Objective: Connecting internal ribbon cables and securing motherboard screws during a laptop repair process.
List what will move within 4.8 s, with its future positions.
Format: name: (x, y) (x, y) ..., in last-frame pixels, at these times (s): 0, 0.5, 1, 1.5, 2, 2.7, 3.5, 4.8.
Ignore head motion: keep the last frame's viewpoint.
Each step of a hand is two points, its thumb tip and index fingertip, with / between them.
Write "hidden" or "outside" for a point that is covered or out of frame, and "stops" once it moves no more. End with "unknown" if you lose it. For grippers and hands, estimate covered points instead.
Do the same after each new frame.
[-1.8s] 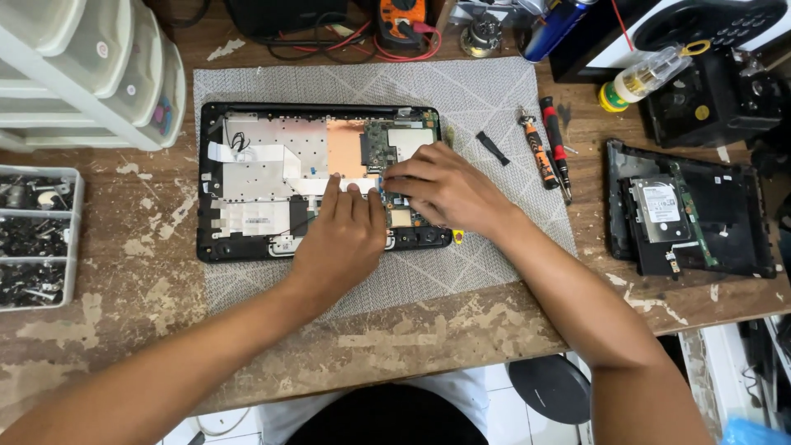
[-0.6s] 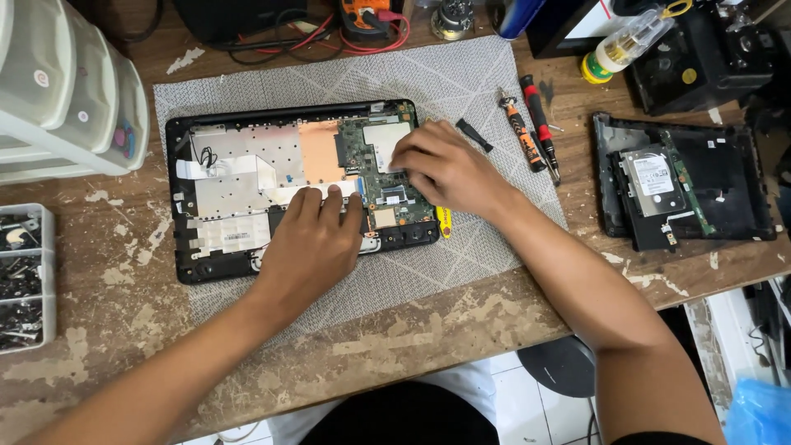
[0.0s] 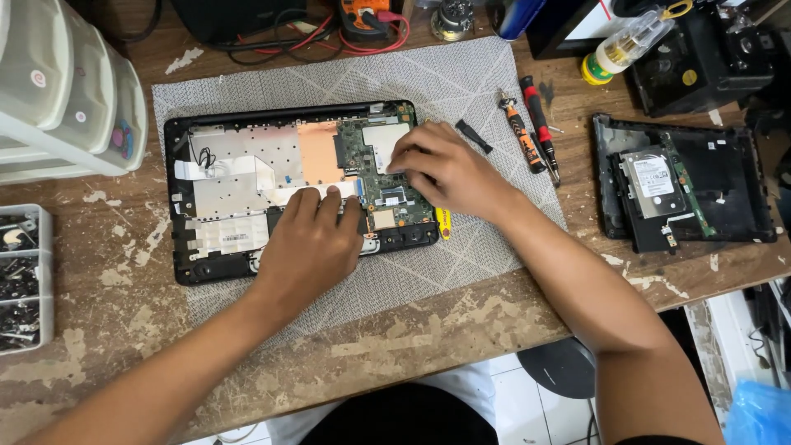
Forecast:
left hand: (349, 225)/(356, 205) (354, 220)/(354, 199) (374, 218)/(368, 196) (371, 194)/(384, 186) (387, 197)/(386, 182) (385, 199)/(385, 195) (382, 205)/(389, 200) (379, 198)/(383, 190)
right hand: (408, 170)/(394, 175) (397, 193)/(392, 177) (399, 212)/(391, 181) (410, 198)/(398, 180) (407, 205)/(401, 188) (409, 205)/(410, 196) (406, 203)/(410, 190) (412, 204)/(403, 189)

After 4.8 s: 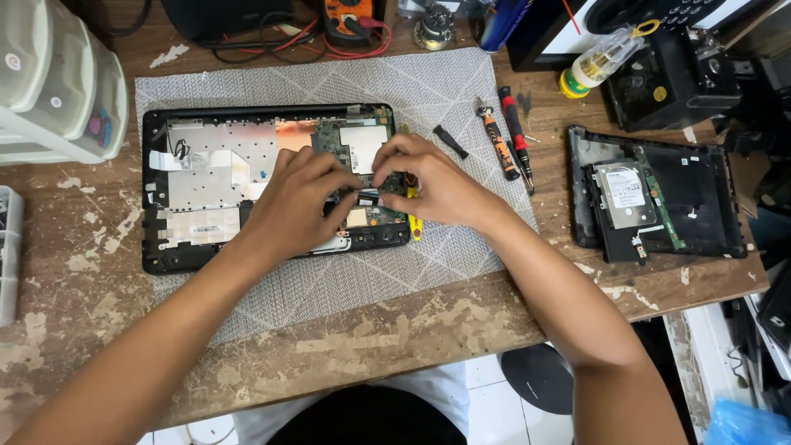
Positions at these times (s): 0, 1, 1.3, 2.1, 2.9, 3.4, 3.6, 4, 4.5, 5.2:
left hand: (353, 198)/(358, 190) (352, 204)/(354, 203) (359, 209)/(353, 210) (358, 204)/(355, 206) (358, 205)/(356, 204) (355, 204)/(356, 202) (356, 206)/(356, 204) (356, 206)/(355, 205) (352, 204)/(353, 185) (350, 211)/(348, 213)
right hand: (385, 204)/(376, 189) (385, 204)/(373, 197) (385, 211)/(377, 203) stops

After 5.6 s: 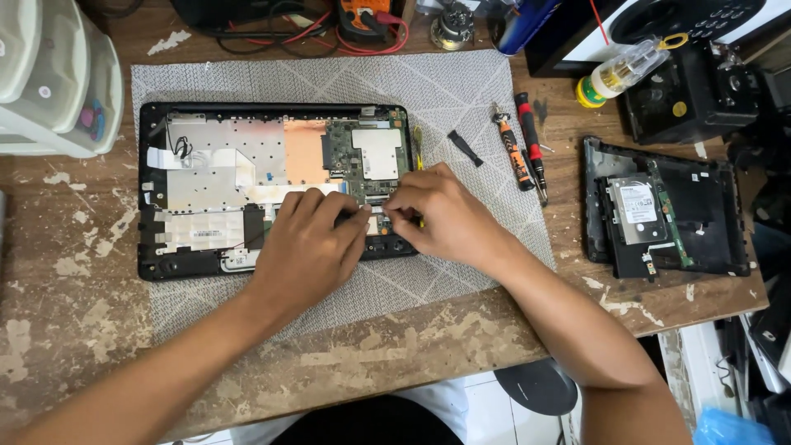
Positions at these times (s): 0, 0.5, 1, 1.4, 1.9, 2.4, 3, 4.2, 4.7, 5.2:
left hand: (361, 226)/(359, 228) (359, 229)/(359, 231) (359, 228)/(364, 227) (358, 231)/(372, 215) (356, 234)/(372, 220) (355, 233)/(372, 217) (354, 234)/(373, 214) (360, 222)/(370, 191) (362, 215)/(366, 188) (364, 214)/(366, 211)
right hand: (391, 219)/(387, 219) (395, 215)/(389, 214) (395, 221)/(390, 217) (400, 215)/(392, 205) (400, 215)/(394, 209) (399, 213)/(394, 209) (397, 215)/(393, 208) (399, 212)/(390, 207) (392, 209)/(386, 202) (391, 213)/(387, 213)

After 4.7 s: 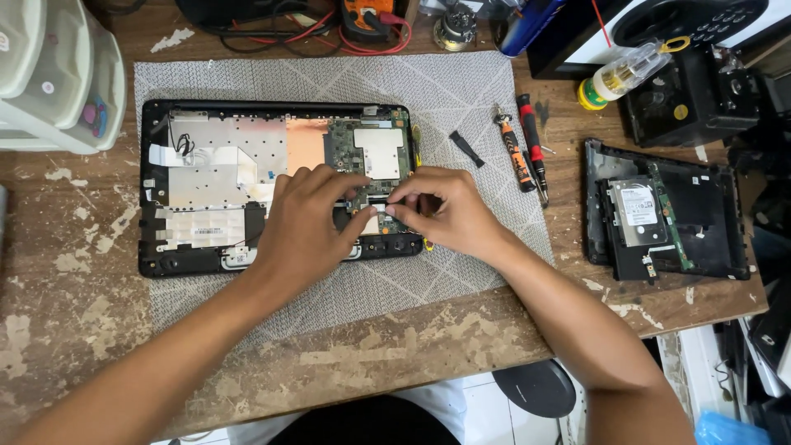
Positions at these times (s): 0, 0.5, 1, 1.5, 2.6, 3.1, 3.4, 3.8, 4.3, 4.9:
left hand: (363, 214)/(368, 187) (365, 213)/(368, 210) (366, 211)/(365, 211) (369, 210)/(369, 194) (368, 212)/(371, 205) (368, 212)/(367, 211) (368, 210)/(367, 211) (370, 210)/(369, 211) (373, 213)/(369, 214) (368, 214)/(372, 206)
right hand: (394, 209)/(387, 202) (392, 212)/(388, 213) (391, 211)/(388, 211) (393, 211)/(388, 206) (393, 213)/(386, 212) (400, 217)/(395, 220) (402, 220)/(395, 218) (402, 218)/(395, 216) (401, 215)/(393, 213) (399, 213)/(392, 205)

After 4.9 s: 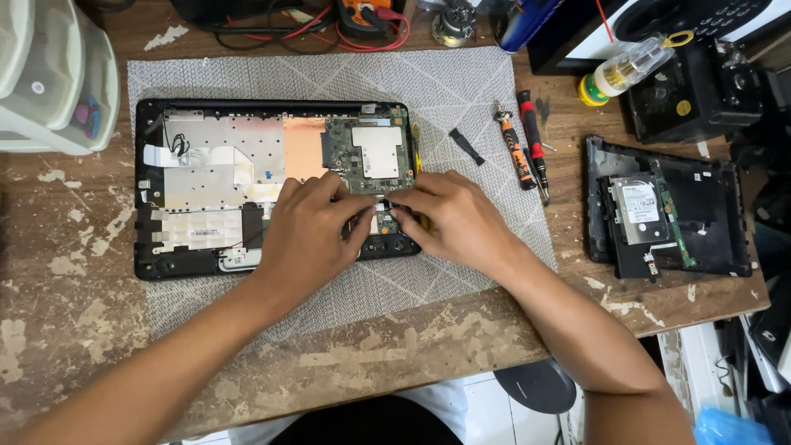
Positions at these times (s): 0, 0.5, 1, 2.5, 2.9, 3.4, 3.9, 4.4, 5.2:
left hand: (368, 214)/(372, 206) (370, 214)/(373, 205) (366, 211)/(373, 190) (359, 216)/(369, 198) (355, 218)/(374, 192) (352, 216)/(368, 204) (350, 217)/(365, 216) (350, 216)/(367, 216) (354, 219)/(369, 222)
right hand: (399, 213)/(391, 205) (398, 212)/(391, 201) (396, 214)/(386, 203) (401, 210)/(387, 195) (398, 210)/(387, 203) (398, 209)/(387, 205) (405, 214)/(392, 217) (406, 216)/(393, 218) (411, 196)/(398, 186)

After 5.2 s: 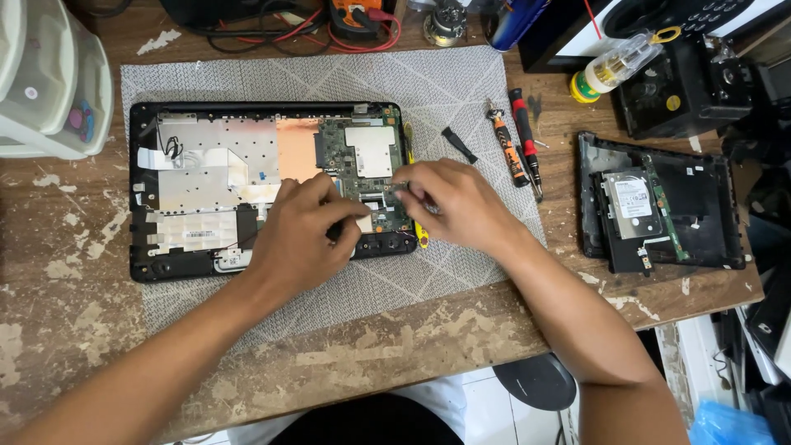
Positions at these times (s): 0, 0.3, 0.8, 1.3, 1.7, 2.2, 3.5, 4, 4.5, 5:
yellow-handled hand tool: (415, 193) (415, 193) (415, 193) (415, 193) (415, 193) (415, 193) (415, 193) (431, 203) (436, 171) (427, 198)
open black laptop chassis with motherboard: (271, 190) (271, 190) (271, 190) (271, 190) (271, 190) (271, 190) (271, 190) (269, 190) (269, 164) (268, 169)
left hand: (348, 218)/(364, 221) (349, 223)/(364, 220) (360, 235)/(371, 232) (362, 236)/(371, 235) (365, 236)/(374, 232) (375, 237)/(377, 230) (386, 248)/(379, 250) (387, 255)/(384, 255) (388, 213)/(376, 219) (379, 236)/(379, 243)
right hand: (404, 195)/(392, 185) (393, 248)/(394, 223) (400, 223)/(401, 226) (398, 215)/(398, 212) (420, 177)/(419, 177) (480, 148)/(487, 144) (425, 222)/(408, 136) (415, 185)/(412, 133) (439, 169)/(411, 141) (399, 201)/(388, 201)

